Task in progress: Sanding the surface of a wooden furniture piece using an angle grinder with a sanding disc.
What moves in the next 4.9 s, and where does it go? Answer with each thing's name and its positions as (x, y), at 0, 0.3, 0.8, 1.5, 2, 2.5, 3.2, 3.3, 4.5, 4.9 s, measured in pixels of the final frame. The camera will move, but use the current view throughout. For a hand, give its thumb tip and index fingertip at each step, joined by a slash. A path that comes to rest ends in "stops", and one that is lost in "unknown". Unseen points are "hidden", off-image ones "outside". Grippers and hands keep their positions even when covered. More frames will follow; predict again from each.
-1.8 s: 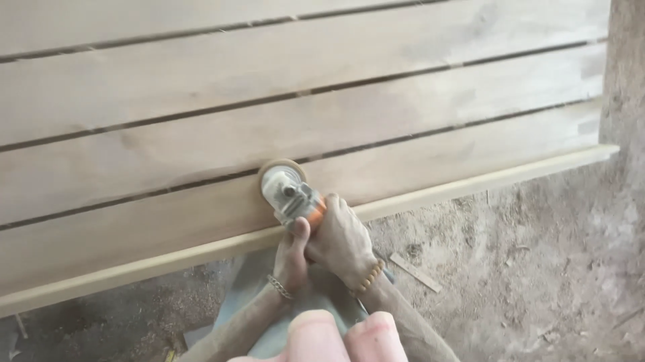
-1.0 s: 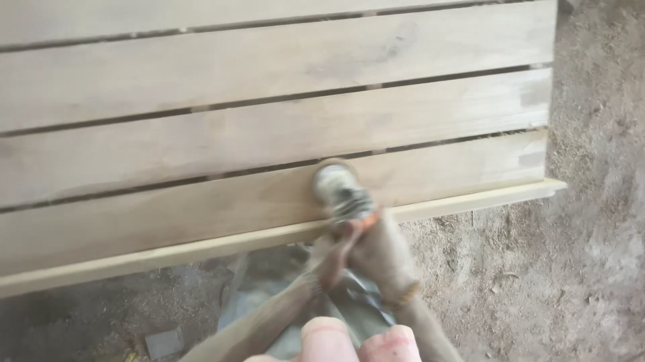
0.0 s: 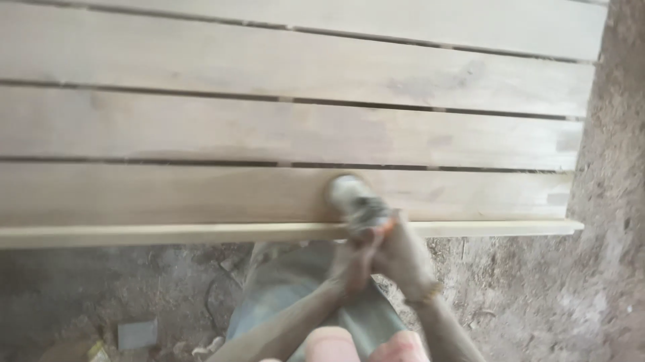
orange and grey angle grinder with sanding disc: (369, 214) (329, 210) (320, 209) (484, 216) (409, 210) (310, 208) (475, 217) (500, 213) (422, 206) (519, 207)
left hand: (375, 226)/(386, 220) (332, 222)/(338, 215) (318, 225)/(336, 202) (496, 227)/(482, 219) (418, 221)/(416, 211) (313, 226)/(333, 206) (491, 228)/(481, 224) (513, 223)/(496, 228) (418, 220)/(422, 214) (531, 215)/(515, 221)
right hand: (358, 235)/(370, 224) (327, 240)/(331, 218) (329, 232)/(337, 198) (486, 244)/(499, 211) (412, 241)/(428, 210) (320, 235)/(339, 207) (467, 245)/(480, 223) (478, 233)/(483, 219) (425, 230)/(445, 219) (513, 229)/(531, 223)

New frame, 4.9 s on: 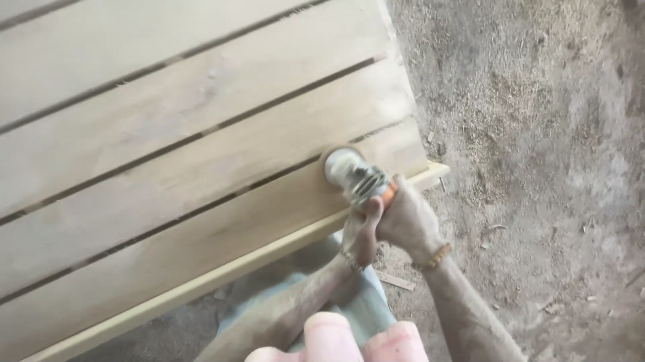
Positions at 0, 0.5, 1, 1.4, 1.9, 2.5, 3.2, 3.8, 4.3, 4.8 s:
orange and grey angle grinder with sanding disc: (369, 186) (333, 202) (406, 170) (407, 170) (422, 161) (304, 221) (407, 181) (368, 197) (369, 194) (291, 221)
left hand: (373, 197)/(382, 195) (331, 219)/(348, 202) (410, 182)/(408, 186) (415, 183)/(411, 188) (432, 163)/(423, 184) (302, 237)/(320, 221) (411, 194)/(400, 197) (370, 212)/(370, 214) (372, 208)/(370, 226) (293, 236)/(311, 220)
right hand: (365, 216)/(388, 197) (346, 223)/(363, 200) (400, 193)/(412, 181) (398, 192)/(409, 189) (408, 184)/(416, 175) (319, 244)/(336, 218) (392, 210)/(407, 186) (358, 224)/(365, 202) (346, 221)/(362, 205) (293, 250)/(316, 225)

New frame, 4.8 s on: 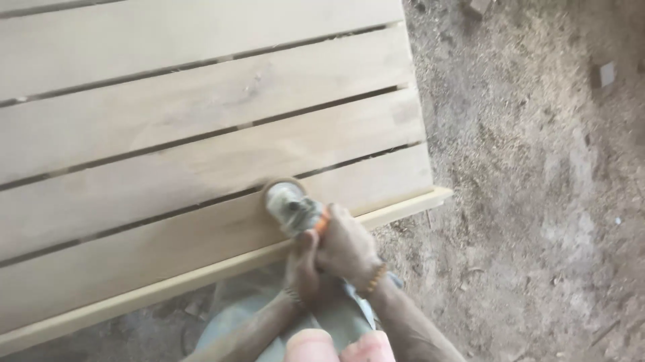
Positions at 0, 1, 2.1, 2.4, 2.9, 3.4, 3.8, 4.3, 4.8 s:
orange and grey angle grinder with sanding disc: (305, 216) (425, 188) (344, 212) (430, 188) (421, 183) (377, 205) (407, 191) (429, 197) (299, 232)
left hand: (306, 230)/(321, 220) (438, 198)/(430, 203) (347, 230)/(356, 208) (437, 199)/(440, 190) (436, 197)/(439, 189) (384, 219)/(391, 220) (414, 203)/(417, 200) (436, 206)/(429, 205) (302, 247)/(311, 241)
right hand: (307, 242)/(330, 222) (427, 215)/(417, 202) (356, 240)/(361, 203) (439, 219)/(444, 178) (436, 210)/(444, 178) (385, 228)/(395, 209) (404, 213)/(413, 199) (416, 216)/(421, 203) (290, 261)/(297, 238)

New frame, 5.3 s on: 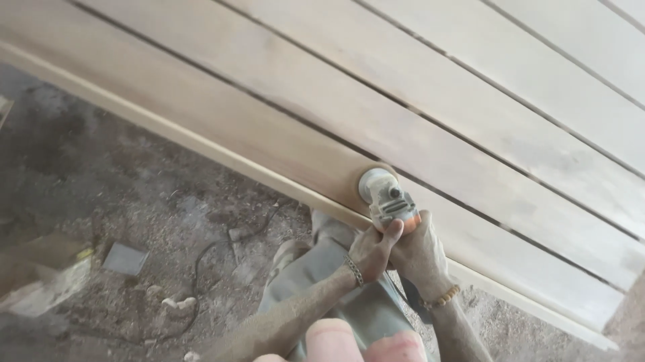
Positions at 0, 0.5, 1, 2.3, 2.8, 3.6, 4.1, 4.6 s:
orange and grey angle grinder with sanding disc: (395, 211) (251, 130) (60, 15) outside outside outside outside outside
left hand: (400, 223)/(398, 226) (242, 134)/(265, 153) (57, 30)/(119, 71) outside outside outside outside outside
right hand: (374, 231)/(403, 226) (229, 152)/(271, 138) (13, 24)/(69, 7) outside outside outside outside outside

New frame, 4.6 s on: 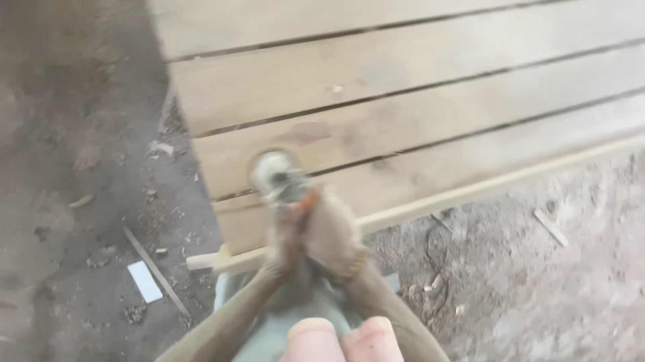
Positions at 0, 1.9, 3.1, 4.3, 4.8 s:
orange and grey angle grinder with sanding disc: (292, 193) (615, 331) (295, 186) (323, 172) (317, 173)
left hand: (293, 212)/(303, 211) (229, 159)/(256, 170) (301, 199)/(307, 188) (331, 181)/(332, 173) (322, 181)/(328, 175)
right hand: (299, 209)/(310, 201) (562, 344)/(594, 332) (291, 210)/(313, 191) (310, 195)/(331, 178) (318, 198)/(341, 181)

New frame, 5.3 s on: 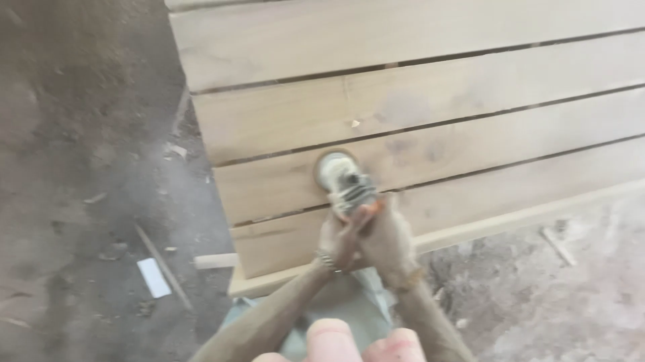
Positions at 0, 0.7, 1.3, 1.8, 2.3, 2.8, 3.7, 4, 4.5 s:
orange and grey angle grinder with sanding disc: (355, 195) (379, 198) (289, 207) (437, 174) (378, 188) (457, 180) (394, 195) (366, 204) (464, 194)
left hand: (370, 206)/(366, 199) (389, 208)/(385, 195) (294, 223)/(305, 206) (451, 178)/(439, 176) (387, 201)/(386, 189) (478, 191)/(456, 182) (391, 215)/(389, 206) (374, 220)/(375, 202) (485, 204)/(472, 194)
right hand: (359, 215)/(384, 204) (379, 219)/(404, 206) (303, 232)/(320, 206) (434, 194)/(455, 186) (392, 208)/(407, 192) (446, 199)/(468, 194) (386, 220)/(412, 204) (381, 224)/(393, 208) (458, 213)/(477, 203)

